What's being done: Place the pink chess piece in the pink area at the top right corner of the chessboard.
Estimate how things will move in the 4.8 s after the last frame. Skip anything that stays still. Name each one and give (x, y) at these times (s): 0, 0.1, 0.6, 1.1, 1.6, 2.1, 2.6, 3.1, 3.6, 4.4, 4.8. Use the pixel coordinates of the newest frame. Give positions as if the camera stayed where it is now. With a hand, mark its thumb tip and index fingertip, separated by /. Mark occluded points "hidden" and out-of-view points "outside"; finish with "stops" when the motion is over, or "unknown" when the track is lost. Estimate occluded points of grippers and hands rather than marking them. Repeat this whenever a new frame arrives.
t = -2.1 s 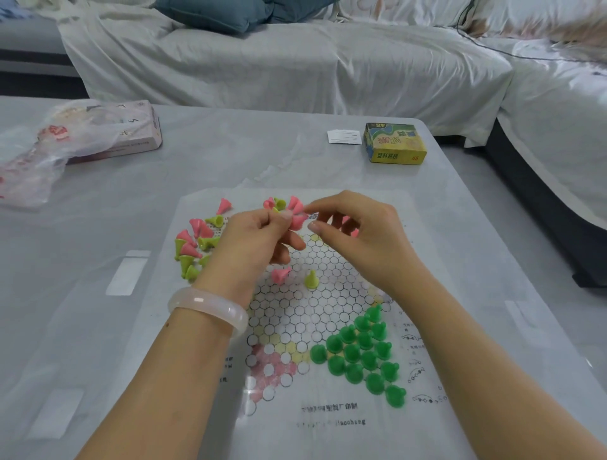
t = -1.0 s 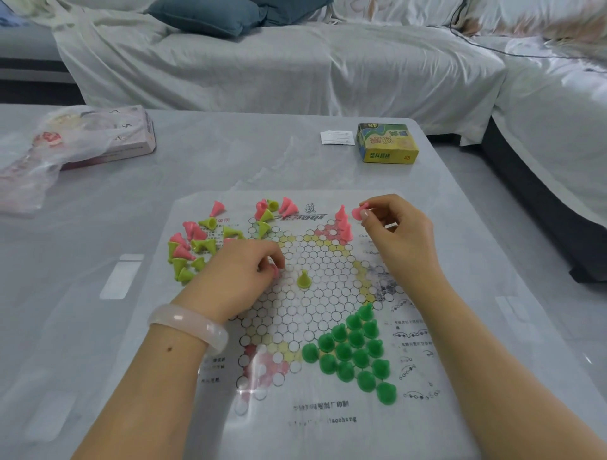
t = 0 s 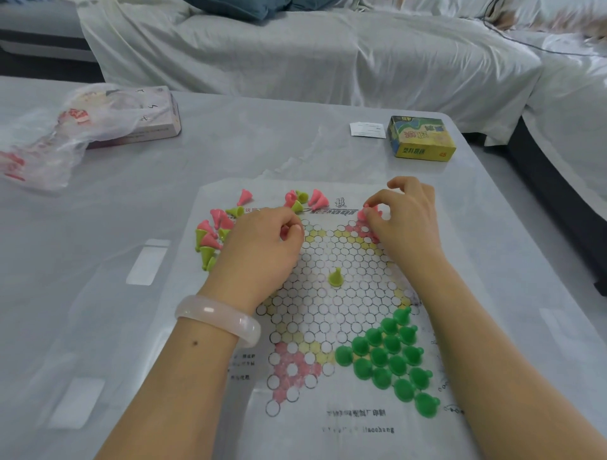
pink cone chess piece: hidden hidden hidden (320, 217) (360, 202) (367, 219) (365, 224) stops
pink cone chess piece: (211, 242) (211, 242) (211, 242) (211, 242) (213, 242) (215, 243) (212, 235) (247, 230) (299, 222) (389, 186) (402, 230)
pink cone chess piece: (205, 227) (205, 227) (205, 227) (205, 227) hidden hidden hidden hidden hidden (201, 240) (219, 213)
left hand: (293, 218)/(304, 230) (296, 218)/(305, 229) (297, 218)/(307, 227) (318, 218)/(307, 211) (247, 218)/(250, 204) (215, 237)/(216, 238) (203, 226)/(208, 230) (203, 224)/(208, 226) (299, 220)/(300, 219) (191, 237)/(198, 235) (218, 208)/(223, 206)
right hand: (367, 206)/(366, 205) (367, 207)/(367, 205) (371, 205)/(371, 200) (330, 209)/(322, 204) (369, 189)/(362, 191) (371, 202)/(370, 205) (369, 208)/(370, 210) (367, 208)/(368, 207) (301, 215)/(292, 207) (397, 176)/(389, 172) (413, 220)/(401, 221)

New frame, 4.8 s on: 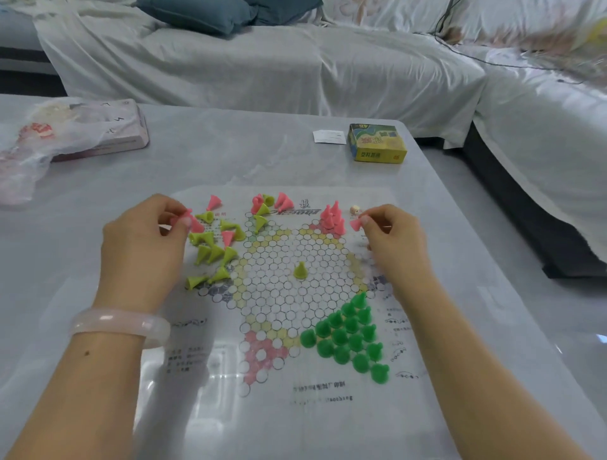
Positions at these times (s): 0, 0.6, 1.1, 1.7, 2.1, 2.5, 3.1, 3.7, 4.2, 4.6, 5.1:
pink cone chess piece: (357, 224) (344, 237) (346, 237) (343, 237) stops
pink cone chess piece: (187, 216) (202, 216) (206, 217) (285, 237) (302, 224) (337, 228) (330, 224) (334, 221) (315, 214) (316, 219) (317, 220)
left hand: (185, 211)/(191, 210) (201, 211)/(208, 209) (209, 214)/(207, 211) (289, 243)/(264, 240) (250, 219)/(246, 222) (225, 228)/(227, 229) (222, 223)/(229, 225) (222, 225)/(223, 229) (220, 227)/(233, 225) (218, 226)/(229, 225) (217, 220)/(219, 218)
right hand: (366, 215)/(356, 216) (351, 227)/(346, 230) (348, 232)/(347, 227) (293, 234)/(286, 228) (320, 217)/(314, 213) (344, 217)/(341, 218) (339, 210)/(337, 212) (343, 212)/(339, 214) (322, 198)/(319, 199) (318, 207)/(320, 205) (323, 202)/(322, 197)

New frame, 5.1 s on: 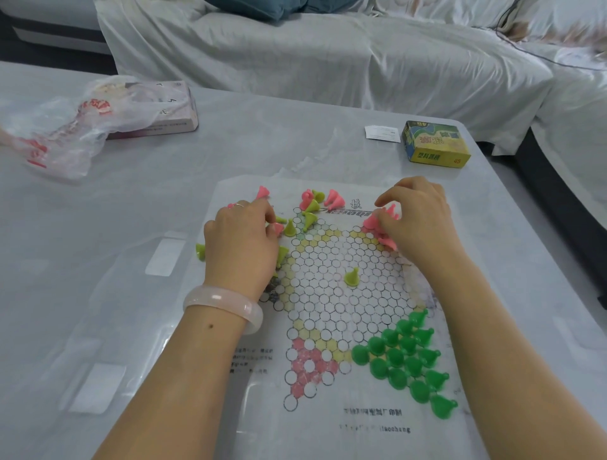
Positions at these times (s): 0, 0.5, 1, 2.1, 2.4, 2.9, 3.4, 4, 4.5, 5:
pink cone chess piece: (388, 243) (392, 241) (430, 209) (394, 244) (396, 246) hidden hidden (401, 246) stops
pink cone chess piece: (278, 229) (278, 235) (276, 222) (289, 210) (293, 211) (348, 226) (365, 240) (433, 216) (435, 219) (413, 223)
pink cone chess piece: (249, 217) (249, 217) (249, 217) (249, 217) (249, 217) (249, 217) (249, 217) (249, 217) (248, 221) (282, 210)
pink cone chess piece: (235, 209) (235, 209) (235, 209) (235, 209) (235, 209) (235, 209) (235, 209) (235, 209) (245, 207) (256, 204)
left hand: (268, 214)/(269, 212) (271, 216)/(280, 220) (260, 209)/(280, 200) (289, 205)/(289, 200) (291, 208)/(286, 203) (349, 228)/(332, 220) (372, 239)/(349, 229) (237, 206)/(248, 206) (245, 216)/(248, 215) (277, 203)/(279, 202)
right hand: (381, 205)/(379, 199) (387, 234)/(386, 233) (425, 211)/(426, 212) (402, 240)/(398, 237) (400, 241)/(396, 235) (376, 231)/(368, 218) (368, 240)/(362, 232) (439, 210)/(442, 208) (441, 216)/(439, 210) (415, 218)/(416, 217)

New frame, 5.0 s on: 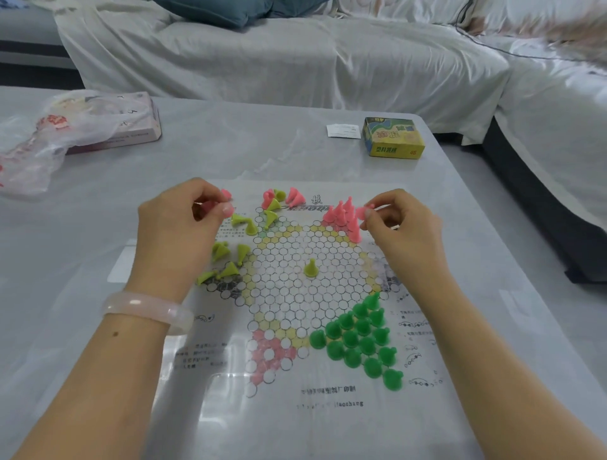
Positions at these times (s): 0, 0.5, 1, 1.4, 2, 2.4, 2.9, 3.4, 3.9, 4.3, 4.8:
pink cone chess piece: (361, 212) (332, 229) (334, 231) (322, 227) stops
pink cone chess piece: (224, 208) (240, 215) (240, 216) (247, 215) (289, 227) (340, 200) (324, 221) (323, 221) (324, 223) (324, 222) hidden
pink cone chess piece: (209, 206) (225, 213) (226, 213) (235, 212) (243, 219) (249, 224) (257, 230) (257, 228) (255, 227) (255, 225) (274, 224)
left hand: (229, 203)/(231, 202) (242, 208)/(246, 207) (244, 210)/(247, 206) (256, 207)/(252, 206) (285, 213)/(286, 212) (263, 215)/(264, 209) (259, 213)/(267, 207) (260, 214)/(267, 208) (258, 214)/(266, 209) (261, 211)/(265, 203) (267, 215)/(269, 210)
right hand: (364, 208)/(365, 207) (340, 222)/(345, 219) (347, 220)/(347, 219) (341, 207)/(338, 202) (291, 229)/(281, 215) (344, 198)/(347, 190) (328, 219)/(330, 215) (324, 218)/(330, 214) (328, 220)/(331, 216) (330, 221)/(331, 214) (286, 233)/(275, 219)

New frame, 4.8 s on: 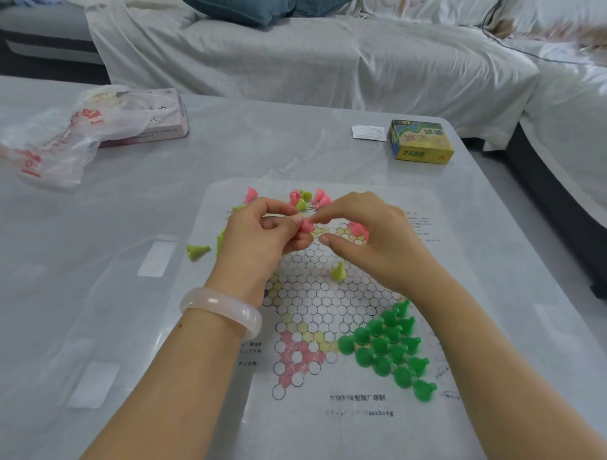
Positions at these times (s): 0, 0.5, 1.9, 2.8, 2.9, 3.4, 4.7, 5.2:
pink cone chess piece: (306, 226) (352, 217) (346, 216) (342, 224) (342, 224) (343, 222) (344, 223) hidden
pink cone chess piece: (250, 195) hidden (287, 214) (277, 206) (278, 206) (290, 210) (288, 208) (300, 213)
left hand: (299, 217)/(301, 211) (265, 199)/(276, 199) (282, 199)/(284, 188) (269, 195)/(278, 182) (270, 196)/(279, 183) (278, 204)/(290, 195) (279, 204)/(289, 195) (295, 203)/(305, 207)
right hand: (318, 235)/(308, 220) (360, 214)/(350, 207) (351, 204)/(348, 202) (346, 212)/(343, 208) (346, 212)/(344, 206) (359, 195)/(350, 191) (347, 216)/(347, 212) (312, 213)/(303, 201)

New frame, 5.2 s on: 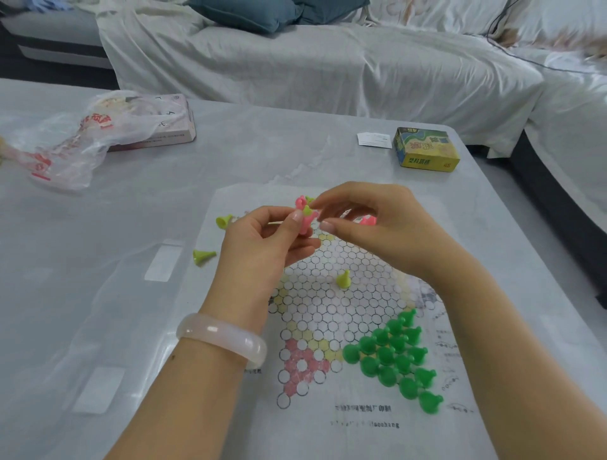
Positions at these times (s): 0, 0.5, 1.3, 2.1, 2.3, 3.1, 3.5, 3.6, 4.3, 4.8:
pink cone chess piece: (307, 220) (359, 226) (447, 225) (394, 260) stops
pink cone chess piece: (301, 202) (301, 202) hidden (332, 234) (328, 233) (366, 243) (362, 245) (372, 236) (443, 292) (435, 306)
pink cone chess piece: hidden hidden hidden (326, 240) (323, 240) (362, 261) (391, 315) (391, 315) (388, 315) (388, 306)
left hand: (302, 210)/(312, 215) (325, 214)/(328, 215) (281, 194)/(288, 196) (326, 225)/(336, 220) (323, 225)/(332, 220) (366, 253)/(375, 234) (362, 253)/(366, 235) (350, 250)/(358, 231) (377, 291)/(402, 293) (387, 293)/(386, 289)
right hand: (319, 221)/(310, 209) (359, 222)/(355, 216) (441, 220)/(444, 218) (394, 254)/(392, 252) (393, 255)/(390, 251) (364, 232)/(358, 230) (366, 236)/(363, 233) (384, 227)/(380, 223) (442, 278)/(446, 286) (433, 292)/(438, 303)

